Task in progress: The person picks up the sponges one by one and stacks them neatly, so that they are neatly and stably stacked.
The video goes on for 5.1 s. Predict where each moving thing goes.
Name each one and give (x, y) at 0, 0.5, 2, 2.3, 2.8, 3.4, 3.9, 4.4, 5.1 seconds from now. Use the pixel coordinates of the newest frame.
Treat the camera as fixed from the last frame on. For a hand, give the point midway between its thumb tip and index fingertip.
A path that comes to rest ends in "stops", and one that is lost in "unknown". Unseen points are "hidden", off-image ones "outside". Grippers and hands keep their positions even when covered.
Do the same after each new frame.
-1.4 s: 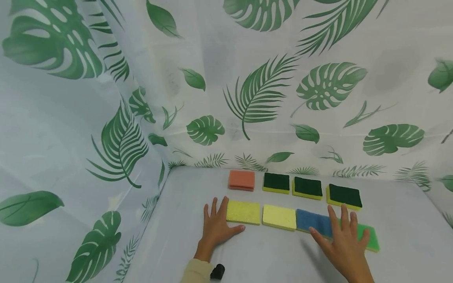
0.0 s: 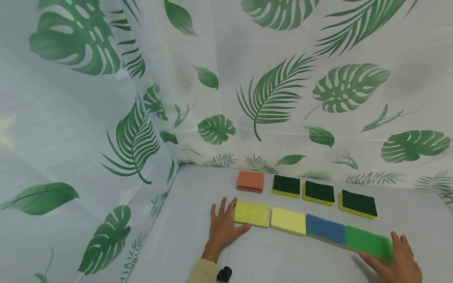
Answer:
bright green-topped sponge: (369, 243) (367, 242) (379, 241) (380, 240) (378, 239) (377, 237) (368, 232) (340, 221) (290, 210)
right hand: (384, 246) (383, 245) (394, 245) (396, 243) (398, 242) (396, 242) (386, 234) (357, 220) (302, 209)

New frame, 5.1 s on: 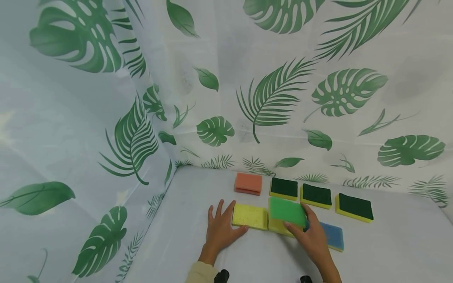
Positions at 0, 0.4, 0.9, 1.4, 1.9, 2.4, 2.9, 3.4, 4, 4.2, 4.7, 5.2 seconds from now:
bright green-topped sponge: (288, 212) (269, 209) (255, 209) (251, 211) stops
right hand: (300, 211) (282, 207) (269, 208) (265, 212) (265, 214) (264, 214) (264, 214) (264, 213) (265, 212) (270, 210) (293, 210) (324, 221)

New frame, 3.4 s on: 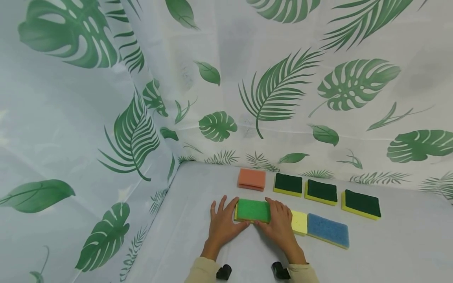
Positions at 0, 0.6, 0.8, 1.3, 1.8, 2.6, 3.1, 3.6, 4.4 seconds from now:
right hand: (268, 210) (269, 208) (274, 207) (296, 207) (329, 218) (343, 231) (344, 230) (352, 231) (350, 225)

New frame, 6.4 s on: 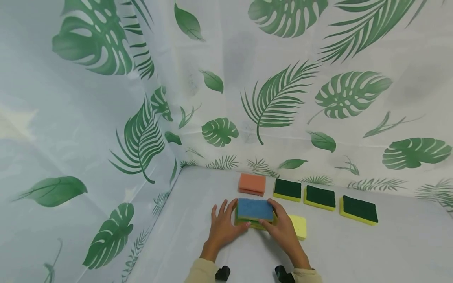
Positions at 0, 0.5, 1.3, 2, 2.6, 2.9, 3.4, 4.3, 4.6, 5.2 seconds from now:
right hand: (271, 210) (270, 209) (269, 210) (269, 211) (269, 212) (269, 212) (269, 212) (272, 210) (276, 208) (287, 209)

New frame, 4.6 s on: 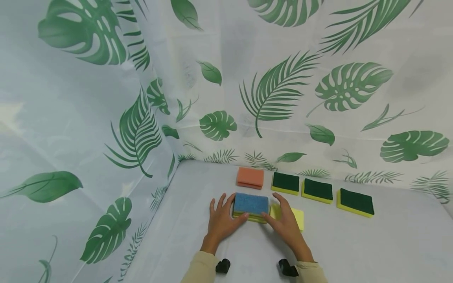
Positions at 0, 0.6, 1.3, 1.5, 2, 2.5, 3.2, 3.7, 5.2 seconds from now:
pale yellow sponge: (292, 218) (292, 218) (292, 218) (292, 218) (292, 218) (286, 218) (286, 216) (285, 215) (280, 207)
right hand: (275, 202) (285, 203) (296, 208) (298, 209) (301, 216) (300, 218) (302, 217) (303, 216) (304, 211)

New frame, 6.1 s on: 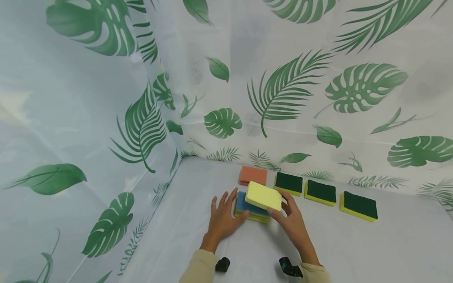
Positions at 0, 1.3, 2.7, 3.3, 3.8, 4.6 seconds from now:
pale yellow sponge: (264, 197) (255, 200) stops
right hand: (279, 199) (271, 201) (271, 201) (271, 202) (283, 197) (327, 199)

